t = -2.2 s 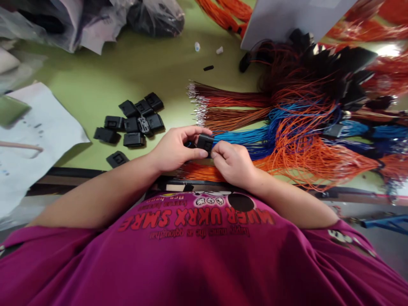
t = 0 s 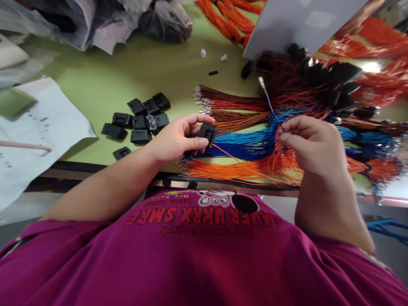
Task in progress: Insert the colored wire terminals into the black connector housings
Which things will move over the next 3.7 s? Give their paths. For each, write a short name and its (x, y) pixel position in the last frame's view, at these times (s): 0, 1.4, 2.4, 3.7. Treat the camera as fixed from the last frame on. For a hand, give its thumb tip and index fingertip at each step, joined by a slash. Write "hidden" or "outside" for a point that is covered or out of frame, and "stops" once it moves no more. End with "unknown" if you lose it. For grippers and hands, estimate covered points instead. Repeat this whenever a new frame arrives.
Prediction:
black connector housing: (207, 133) (211, 142) (211, 141) (205, 138)
orange wire with terminal: (245, 166) hidden hidden (234, 167)
dark blue wire with terminal: (279, 124) hidden (218, 148) hidden
left hand: (209, 145)/(214, 124) (215, 154)/(215, 135) (216, 153)/(215, 135) (210, 148)/(210, 134)
right hand: (280, 137)/(277, 136) (220, 151)/(219, 159) (220, 151)/(221, 158) (234, 129)/(233, 132)

